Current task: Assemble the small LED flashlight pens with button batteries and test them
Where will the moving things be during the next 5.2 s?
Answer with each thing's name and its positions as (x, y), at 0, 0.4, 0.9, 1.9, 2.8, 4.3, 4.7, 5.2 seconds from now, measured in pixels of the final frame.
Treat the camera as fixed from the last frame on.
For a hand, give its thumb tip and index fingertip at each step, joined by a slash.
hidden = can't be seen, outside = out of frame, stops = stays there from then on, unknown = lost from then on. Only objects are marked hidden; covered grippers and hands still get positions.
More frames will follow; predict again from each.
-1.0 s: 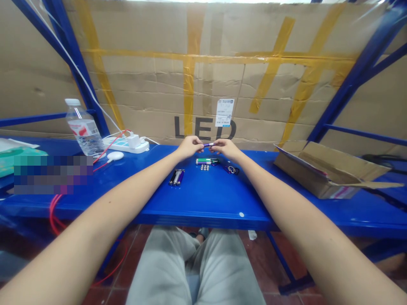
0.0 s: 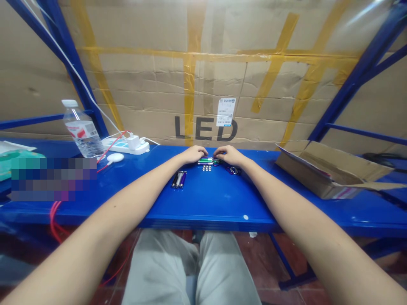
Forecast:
purple flashlight pen body: (182, 180) (182, 180) (183, 179) (217, 160) (218, 162) (216, 165) stops
small stack of button batteries: (204, 168) (204, 168) (204, 168) (204, 168) (203, 167) (203, 172) (212, 164) (213, 167)
left hand: (202, 154)/(208, 156) (201, 151)/(204, 151) (184, 169)/(188, 170) (191, 167)/(193, 170) (197, 168)/(206, 172) (205, 179)/(204, 181) (212, 167)/(216, 164) (215, 171)/(218, 171)
right hand: (217, 156)/(212, 156) (219, 153)/(212, 153) (213, 157)/(205, 160) (223, 164)/(214, 161) (223, 167)/(220, 166) (219, 175)/(217, 170) (220, 178)/(215, 173) (217, 177)/(214, 172)

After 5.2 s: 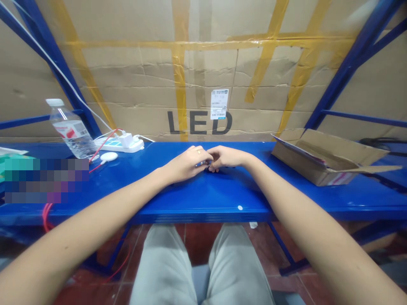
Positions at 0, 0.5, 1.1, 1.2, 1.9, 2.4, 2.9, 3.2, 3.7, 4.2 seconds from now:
purple flashlight pen body: (209, 161) (209, 158) (206, 155) (206, 154) (204, 154) (203, 155) (205, 150) stops
left hand: (209, 164)/(212, 164) (208, 165)/(210, 164) (205, 160)/(204, 158) (205, 159)/(203, 157) (203, 158)/(192, 159) (202, 158)/(190, 160) (201, 156)/(194, 153) (202, 153)/(199, 151) stops
right hand: (212, 171)/(209, 166) (212, 166)/(209, 160) (209, 156)/(205, 154) (210, 153)/(205, 152) (209, 150)/(203, 153) (208, 151)/(202, 155) (211, 151)/(203, 151) (209, 151)/(204, 150) stops

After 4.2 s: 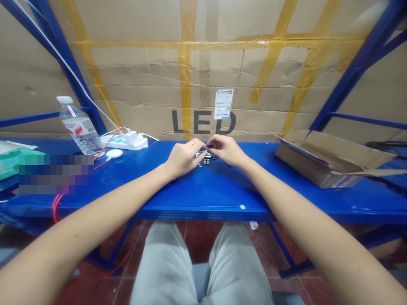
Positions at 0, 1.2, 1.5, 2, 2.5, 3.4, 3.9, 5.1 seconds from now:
purple flashlight pen body: (209, 148) (208, 149) (211, 150) (213, 156) stops
left hand: (206, 152)/(203, 150) (203, 148)/(202, 149) (199, 155)/(202, 156) (197, 163)/(202, 164) (205, 155)/(208, 156) (206, 161)/(213, 161) (205, 160)/(213, 161) (210, 160)/(212, 162)
right hand: (210, 150)/(209, 148) (211, 151)/(210, 145) (211, 154)/(211, 148) (213, 165)/(213, 159) (214, 168)/(213, 161) (214, 167)/(212, 161) (214, 168)/(212, 162) (211, 168)/(211, 162)

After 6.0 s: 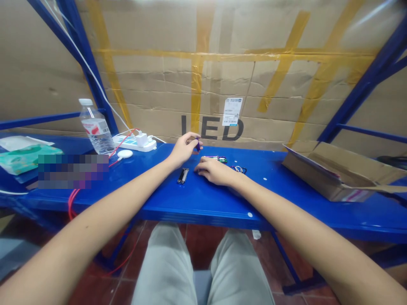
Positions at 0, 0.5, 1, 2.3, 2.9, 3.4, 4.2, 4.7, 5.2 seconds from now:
purple flashlight pen body: (197, 146) (203, 150) (208, 155) (210, 159) (212, 159) (211, 159) (213, 159) (214, 159) (209, 153)
left hand: (198, 140)/(201, 138) (210, 153)/(210, 151) (214, 157)/(213, 156) (212, 160)/(212, 162) (212, 156)/(214, 158) (214, 159)/(214, 159) (216, 161)/(216, 164) (215, 160)/(217, 164) (211, 154)/(214, 153)
right hand: (200, 172)/(196, 174) (217, 150)/(218, 150) (214, 156)/(216, 155) (218, 161)/(224, 168) (218, 159)/(225, 166) (216, 160)/(223, 168) (218, 163)/(220, 167) (217, 158)/(221, 166) (236, 171)/(233, 171)

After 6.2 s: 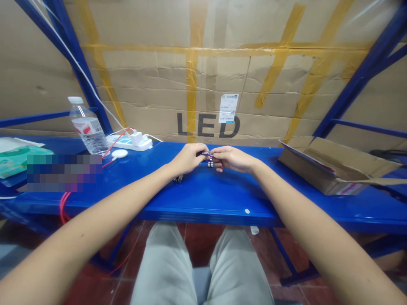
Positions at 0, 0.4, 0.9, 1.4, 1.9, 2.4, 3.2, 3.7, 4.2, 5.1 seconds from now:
purple flashlight pen body: (206, 154) (207, 153) (208, 152) (204, 148) (214, 153) (210, 157) stops
left hand: (206, 156)/(208, 159) (212, 156)/(210, 152) (209, 154)/(211, 153) (201, 149)/(203, 147) (213, 148)/(213, 143) (190, 125)/(211, 139) (189, 126)/(209, 138) stops
right hand: (210, 157)/(211, 158) (212, 151)/(212, 158) (215, 153)/(214, 160) (217, 150)/(213, 154) (212, 153)/(217, 158) (207, 161)/(206, 164) stops

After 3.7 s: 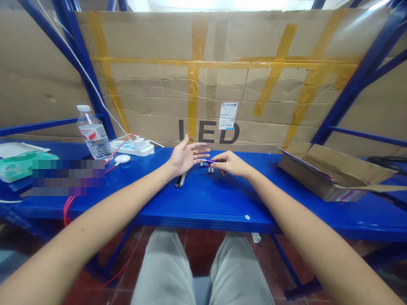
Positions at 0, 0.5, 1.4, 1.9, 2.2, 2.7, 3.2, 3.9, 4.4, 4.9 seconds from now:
purple flashlight pen body: (211, 161) (211, 162) (211, 162) (212, 161) (213, 159) (214, 158) (210, 150) (210, 158) stops
purple end cap with clip: hidden hidden hidden hidden hidden hidden (218, 152) (218, 159) stops
left hand: (189, 133)/(209, 145) (188, 133)/(209, 146) (189, 133)/(208, 145) (188, 133)/(208, 145) (188, 134)/(208, 145) (194, 135)/(208, 147) (205, 149)/(205, 150) (205, 156)/(207, 156) stops
right hand: (208, 166)/(211, 170) (209, 165)/(210, 170) (210, 166)/(207, 169) (211, 165)/(210, 168) (211, 163)/(211, 166) (213, 162)/(212, 164) (216, 155)/(212, 148) (218, 158)/(215, 159) (222, 158)/(216, 159) (224, 157)/(216, 158)

